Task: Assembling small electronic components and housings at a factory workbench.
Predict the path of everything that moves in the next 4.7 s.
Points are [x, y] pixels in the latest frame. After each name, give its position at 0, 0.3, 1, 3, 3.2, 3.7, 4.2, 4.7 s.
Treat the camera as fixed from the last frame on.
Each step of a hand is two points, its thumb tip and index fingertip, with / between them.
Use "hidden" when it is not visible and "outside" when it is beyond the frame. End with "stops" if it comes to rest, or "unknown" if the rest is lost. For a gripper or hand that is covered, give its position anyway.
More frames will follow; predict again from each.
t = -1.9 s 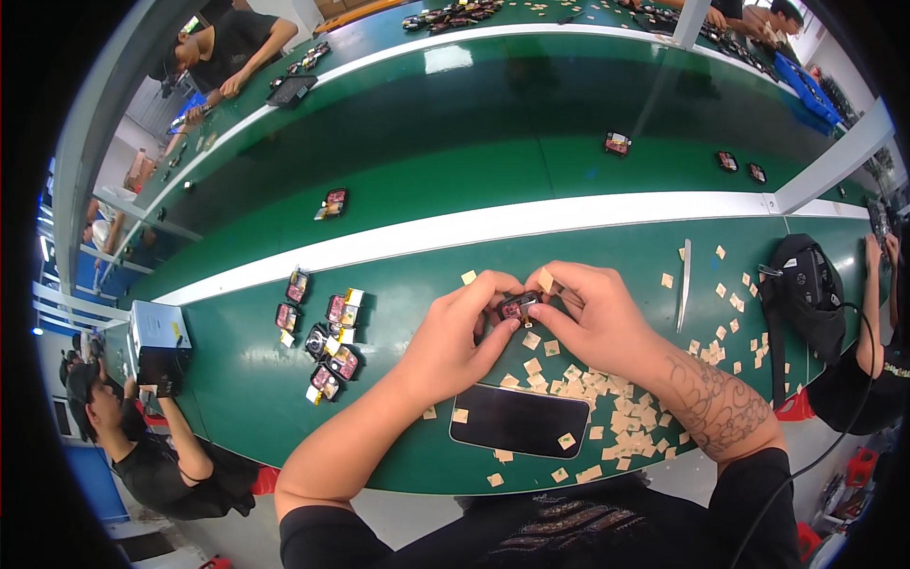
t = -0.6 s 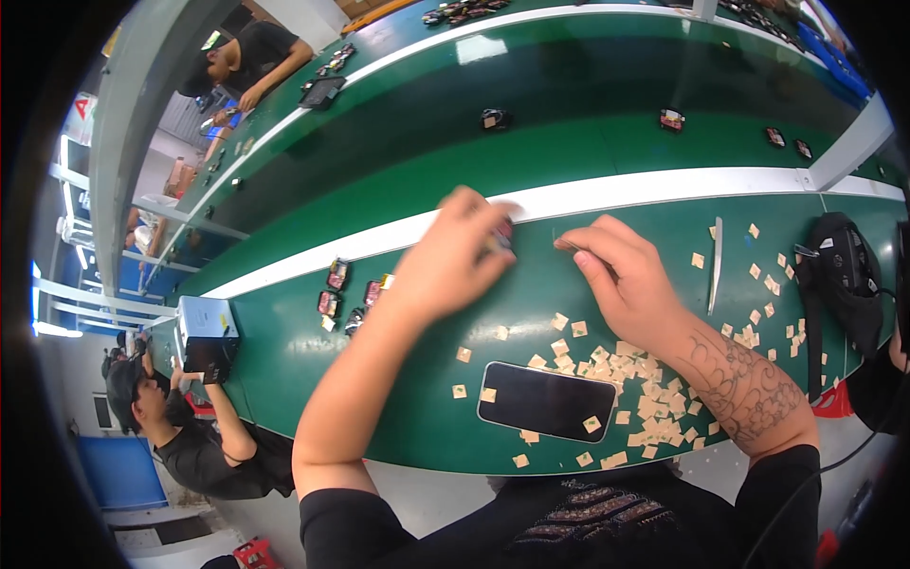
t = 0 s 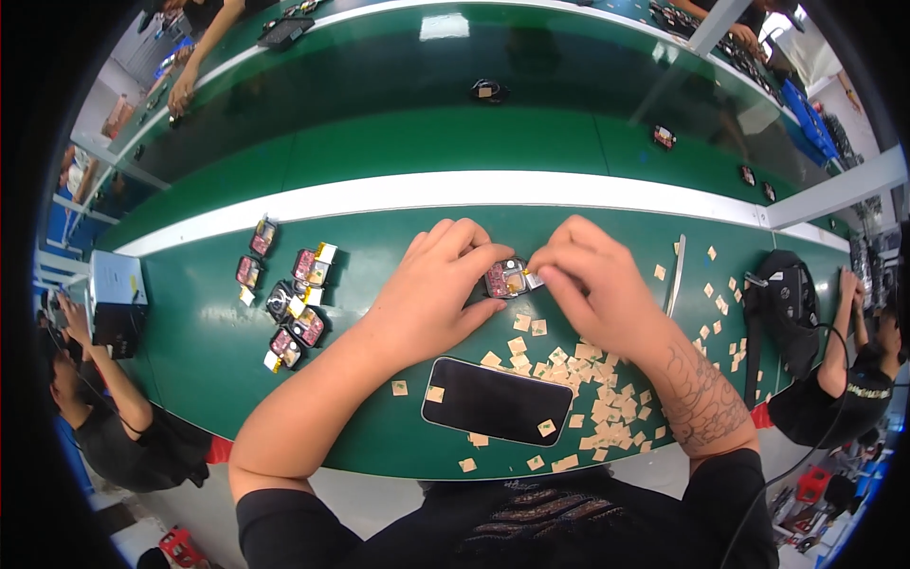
small black electronic module: [508, 279] [502, 283] [514, 283] [517, 289] [515, 290] [512, 290] [510, 283] [464, 122]
metal tweezers: [547, 275] hidden hidden [545, 290] [551, 289] [549, 294] [547, 298] [558, 263]
left hand: [490, 306]/[509, 255] [494, 308]/[509, 263] [497, 308]/[514, 260] [498, 308]/[512, 278] [498, 308]/[510, 277] [502, 309]/[509, 278] [495, 309]/[505, 287] [444, 144]/[441, 131]
right hand: [544, 271]/[538, 261] [547, 293]/[531, 278] [540, 296]/[539, 288] [530, 288]/[523, 269] [530, 286]/[525, 269] [536, 294]/[526, 273] [529, 298]/[524, 270] [537, 271]/[542, 249]

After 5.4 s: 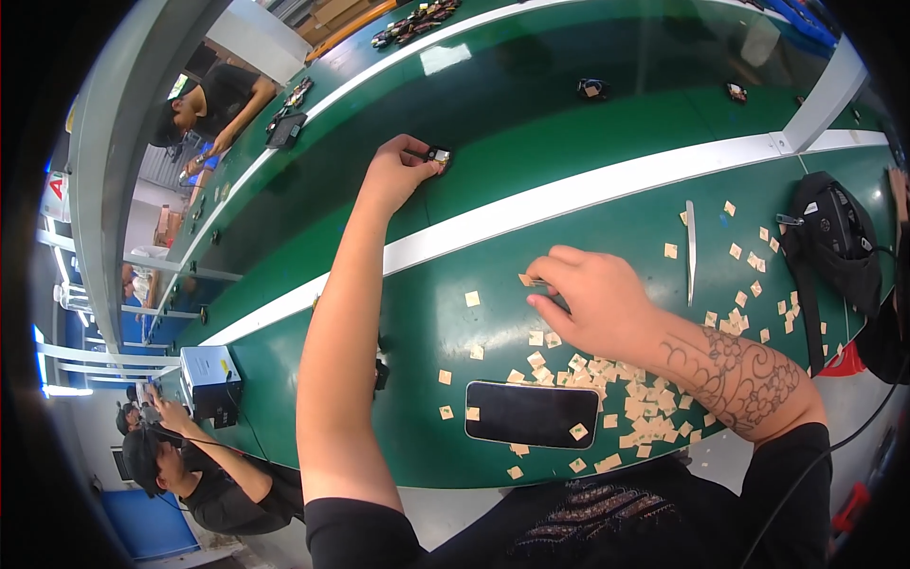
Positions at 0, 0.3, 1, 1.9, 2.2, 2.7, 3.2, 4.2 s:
small black electronic module: hidden hidden [374, 293] [522, 321] [529, 321] [518, 326] [513, 325] [510, 318]
metal tweezers: [546, 286] [545, 289] hidden hidden hidden [568, 299] [558, 316] [567, 300]
left hand: [438, 167]/[427, 154] [441, 169]/[425, 160] [394, 294]/[383, 267] [537, 344]/[524, 305] [540, 346]/[529, 306] [535, 349]/[519, 303] [523, 345]/[512, 310] [518, 342]/[517, 326]
right hand: [537, 299]/[536, 282] [533, 302]/[532, 289] [537, 292]/[523, 282] [555, 328]/[550, 321] [570, 330]/[558, 320] [565, 316]/[549, 298] [558, 328]/[542, 310] [553, 315]/[536, 299]

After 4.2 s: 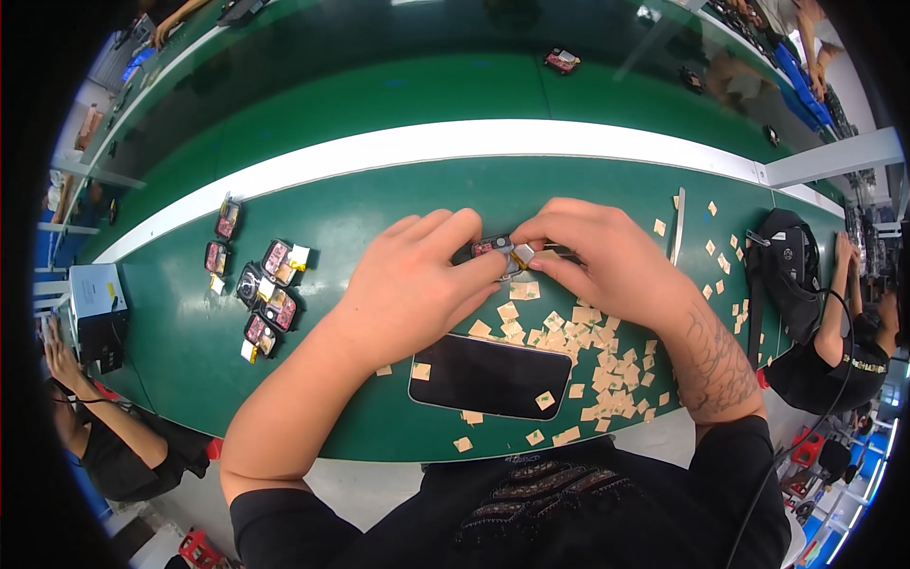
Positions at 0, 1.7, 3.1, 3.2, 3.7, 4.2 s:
small black electronic module: [500, 256] [494, 270] [501, 109] [410, 75] [437, 60] [437, 60]
small black electronic module: [229, 218] [229, 218] [229, 218] [229, 218] [221, 204] [470, 242]
metal tweezers: [555, 250] [553, 249] [543, 224] [531, 220] [541, 220] [546, 230]
left hand: [483, 288]/[491, 268] [493, 298]/[498, 250] [412, 134]/[409, 104] [354, 99]/[349, 72] [232, 233]/[223, 193] [443, 256]/[478, 218]
right hand: [534, 263]/[519, 241] [522, 261]/[514, 249] [523, 234]/[522, 214] [519, 225]/[514, 215] [523, 221]/[523, 219] [536, 233]/[514, 220]

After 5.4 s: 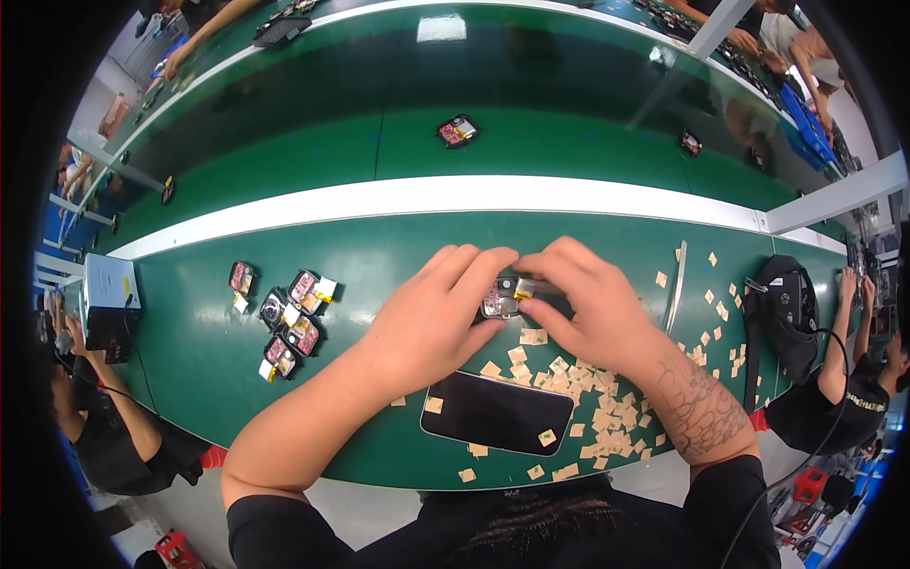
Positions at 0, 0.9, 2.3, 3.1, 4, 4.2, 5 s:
small black electronic module: [502, 297] [515, 301] [519, 302] [526, 299] [524, 306] [525, 304] [536, 292]
metal tweezers: [543, 287] [559, 295] [546, 307] [554, 295] [575, 290] [571, 302] [559, 279]
left hand: [498, 322]/[512, 256] [497, 327]/[504, 307] [505, 336]/[509, 305] [504, 335]/[517, 314] [510, 323]/[528, 288] [505, 320]/[509, 293] [492, 316]/[513, 266]
right hand: [530, 299]/[523, 273] [546, 305]/[529, 287] [531, 309]/[520, 293] [538, 300]/[530, 279] [537, 300]/[533, 285] [536, 306]/[531, 281] [542, 288]/[538, 264]

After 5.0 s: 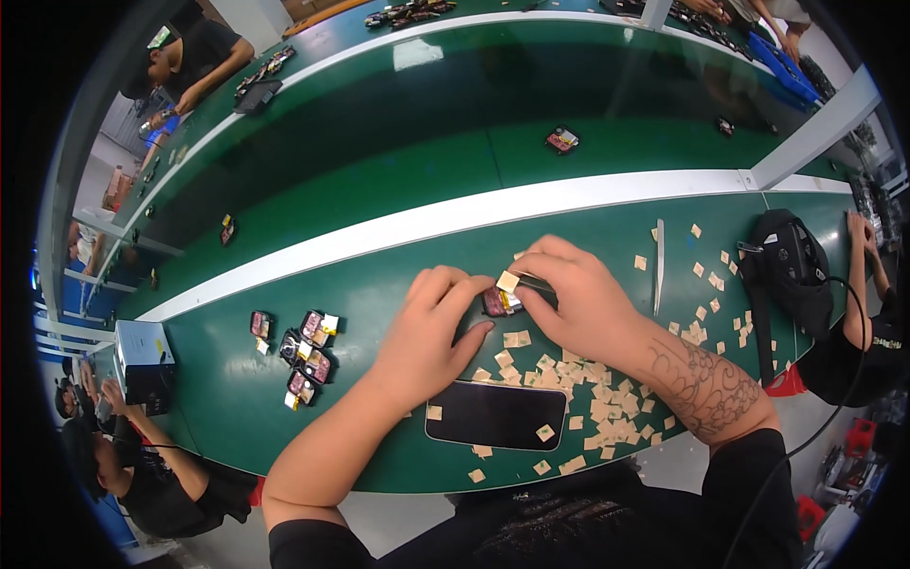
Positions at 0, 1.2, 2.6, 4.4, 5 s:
small black electronic module: [500, 300] [403, 204] [523, 142] stops
small black electronic module: [227, 229] [227, 229] [469, 314] [460, 322] [465, 325]
metal tweezers: [536, 283] hidden hidden [521, 306] [529, 304]
left hand: [481, 328]/[489, 279] [398, 221]/[394, 190] [481, 349]/[502, 275] [490, 347]/[491, 326] [492, 347]/[484, 315]
right hand: [521, 294]/[514, 273] [540, 246]/[531, 240] [531, 337]/[518, 316] [510, 318]/[496, 304] [510, 320]/[496, 302]

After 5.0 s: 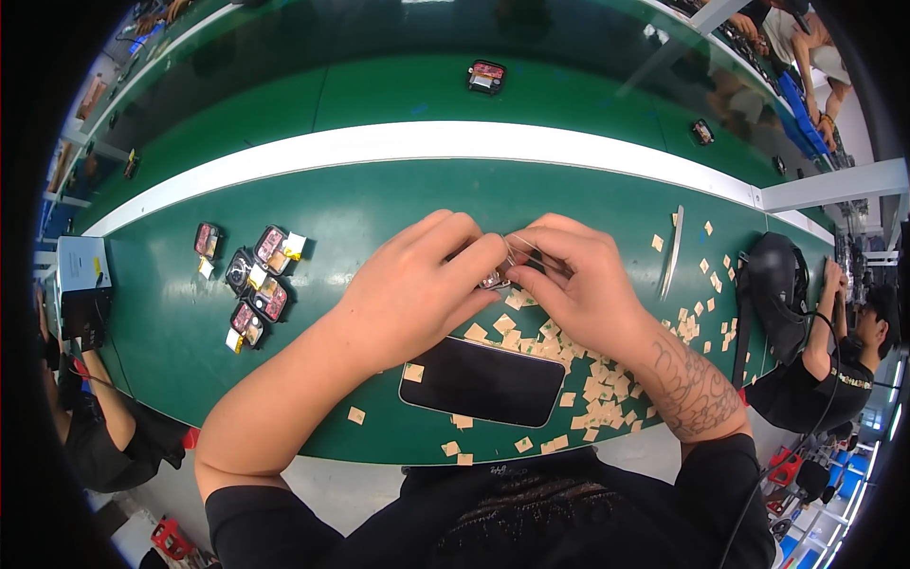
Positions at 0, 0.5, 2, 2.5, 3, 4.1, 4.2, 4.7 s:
small black electronic module: [498, 270] [500, 272] [510, 257] [415, 93] [479, 42] stops
small black electronic module: [276, 249] [276, 249] [276, 249] [280, 249] [283, 249] [521, 260] stops
metal tweezers: [540, 257] [540, 254] [548, 252] [543, 222] [530, 213] [522, 207] [531, 202] [522, 224]
left hand: [488, 299]/[490, 261] [493, 297]/[481, 270] [491, 275]/[506, 247] [386, 96]/[377, 71] [281, 268]/[279, 206] unknown
right hand: [515, 272]/[503, 249] [514, 270]/[507, 248] [513, 261]/[510, 243] [524, 235]/[525, 200] [534, 219]/[520, 212] [525, 222]/[511, 204] [535, 214]/[521, 193] [535, 212]/[526, 190]

